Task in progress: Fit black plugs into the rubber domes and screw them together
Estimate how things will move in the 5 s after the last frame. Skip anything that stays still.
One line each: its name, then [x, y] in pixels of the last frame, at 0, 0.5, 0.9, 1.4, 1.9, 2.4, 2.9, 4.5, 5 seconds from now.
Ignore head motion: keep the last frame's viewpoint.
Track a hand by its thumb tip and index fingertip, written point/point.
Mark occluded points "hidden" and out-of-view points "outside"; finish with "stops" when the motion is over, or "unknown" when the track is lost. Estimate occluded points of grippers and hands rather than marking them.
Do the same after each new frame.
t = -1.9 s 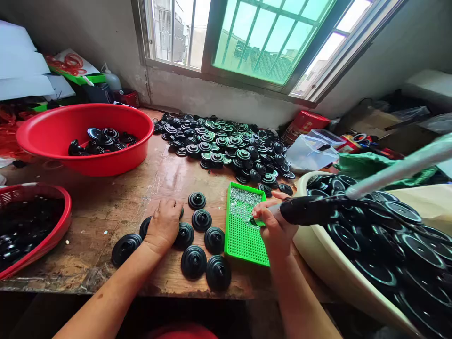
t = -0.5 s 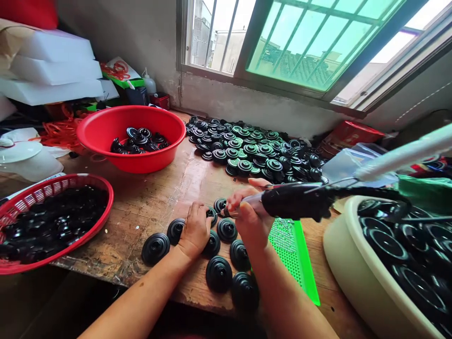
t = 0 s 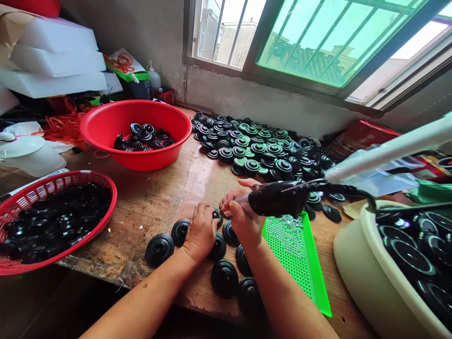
electric screwdriver: [272, 200] [269, 202] [267, 206] [258, 194] [249, 184] [433, 297] [395, 271] [292, 306] [276, 297]
black rubber dome with plug: [182, 232] [182, 232] [182, 232] [182, 232] [182, 232] [189, 234] [201, 269] stops
left hand: [212, 219]/[216, 213] [212, 219]/[216, 213] [211, 219]/[216, 213] [212, 218]/[217, 214] [211, 218]/[216, 215] [188, 233]/[187, 229] [201, 271]/[206, 255] [202, 273]/[205, 265] [201, 272]/[204, 266]
right hand: [229, 201]/[235, 193] [229, 204]/[231, 202] [223, 207]/[227, 207] [218, 199]/[228, 188] [216, 193]/[224, 183] [343, 264]/[362, 249] [334, 251]/[349, 240] [228, 301]/[237, 255] unknown

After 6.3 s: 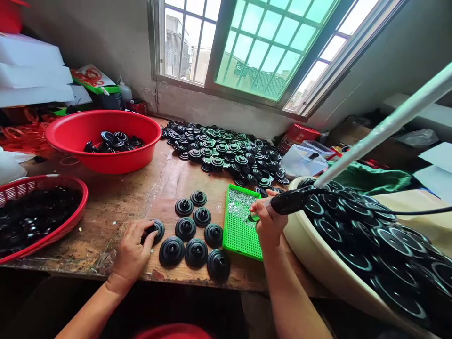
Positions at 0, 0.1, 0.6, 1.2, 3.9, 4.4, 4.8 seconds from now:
electric screwdriver: [286, 202] [287, 203] [287, 205] [299, 215] [251, 184] stops
black rubber dome with plug: [154, 232] [155, 232] [155, 232] [155, 232] [119, 118] hidden hidden
left hand: [155, 230]/[156, 224] [154, 230]/[155, 224] [154, 230]/[155, 225] [157, 229]/[155, 225] [140, 127]/[128, 115] unknown
right hand: [257, 201]/[266, 192] [257, 201]/[266, 193] [257, 202]/[265, 197] [259, 211]/[271, 195] [247, 249]/[267, 235] [233, 250]/[242, 235] unknown

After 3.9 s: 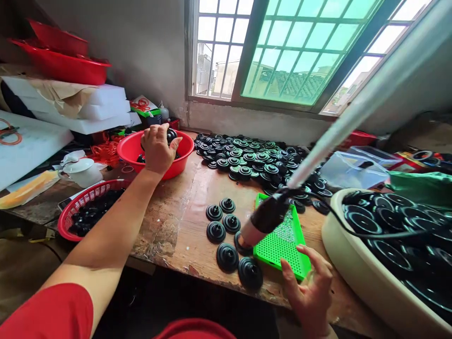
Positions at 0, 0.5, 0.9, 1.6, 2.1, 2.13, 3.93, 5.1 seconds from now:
black rubber dome with plug: [232, 223] [232, 223] [232, 223] [232, 223] [225, 208] [221, 201] hidden hidden
black rubber dome with plug: [243, 244] [243, 244] [243, 244] [243, 244] [243, 244] [243, 244] [216, 221] hidden
black rubber dome with plug: [250, 273] [250, 273] [250, 273] [250, 273] [250, 273] [250, 273] [214, 252] hidden
right hand: [282, 261]/[305, 249] [266, 260]/[276, 246] unknown

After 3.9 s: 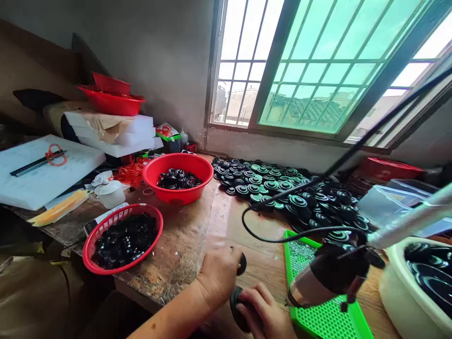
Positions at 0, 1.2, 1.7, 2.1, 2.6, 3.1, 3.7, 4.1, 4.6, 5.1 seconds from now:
black rubber dome: hidden hidden hidden hidden hidden hidden hidden [211, 259] [230, 289] [217, 313]
left hand: [231, 263]/[235, 261] [216, 208]/[219, 205] [217, 211]/[221, 208] [217, 213]/[221, 210] [215, 210]/[212, 202] [215, 207]/[208, 200] [214, 207]/[211, 201] [224, 222]/[217, 212] [224, 286]/[230, 270] [223, 264]/[221, 251]
right hand: [245, 304]/[240, 305] [243, 179]/[248, 178] [218, 162]/[221, 159] unknown

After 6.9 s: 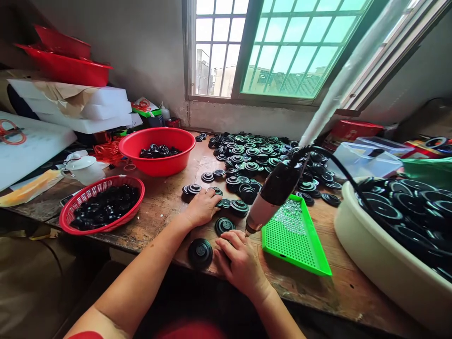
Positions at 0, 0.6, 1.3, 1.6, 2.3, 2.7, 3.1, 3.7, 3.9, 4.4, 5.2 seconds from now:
black rubber dome: [223, 203] [213, 212] stops
left hand: [218, 207]/[222, 201] [205, 189]/[205, 195] [161, 205]/[163, 204] [171, 219]/[180, 204] [179, 212]/[181, 206] [183, 200]/[187, 192] [192, 193]/[202, 183] [202, 191]/[208, 188] [210, 198]/[211, 194] [220, 189]/[211, 190] [198, 198]/[200, 187]

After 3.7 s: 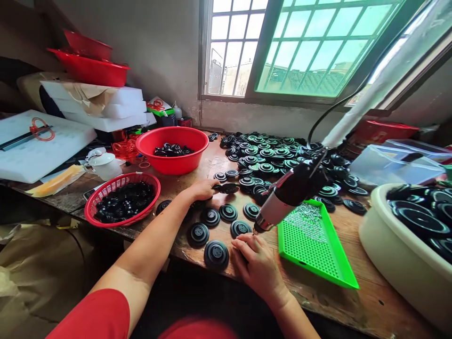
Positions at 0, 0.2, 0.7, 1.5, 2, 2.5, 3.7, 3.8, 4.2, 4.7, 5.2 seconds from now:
black rubber dome: [216, 256] [216, 256] [216, 256] [216, 256] [216, 256] [216, 256] [216, 256] [216, 256] [216, 256] [222, 253] [219, 246]
left hand: [216, 191]/[222, 188] [223, 198]/[225, 194] [234, 190]/[224, 190] [212, 197]/[213, 187] [221, 192]/[226, 185] [235, 199]/[238, 198] [244, 203]/[249, 200] [242, 201]/[248, 200] [248, 218]/[254, 215] [229, 240]/[232, 226] [221, 213]/[214, 208]
right hand: [236, 247]/[231, 243] [235, 248]/[231, 243] [236, 248]/[231, 243] [235, 248]/[231, 244] [235, 248]/[231, 244] [236, 248]/[231, 244] [239, 245]/[235, 243] [239, 245]/[235, 243] [245, 244]/[242, 242] stops

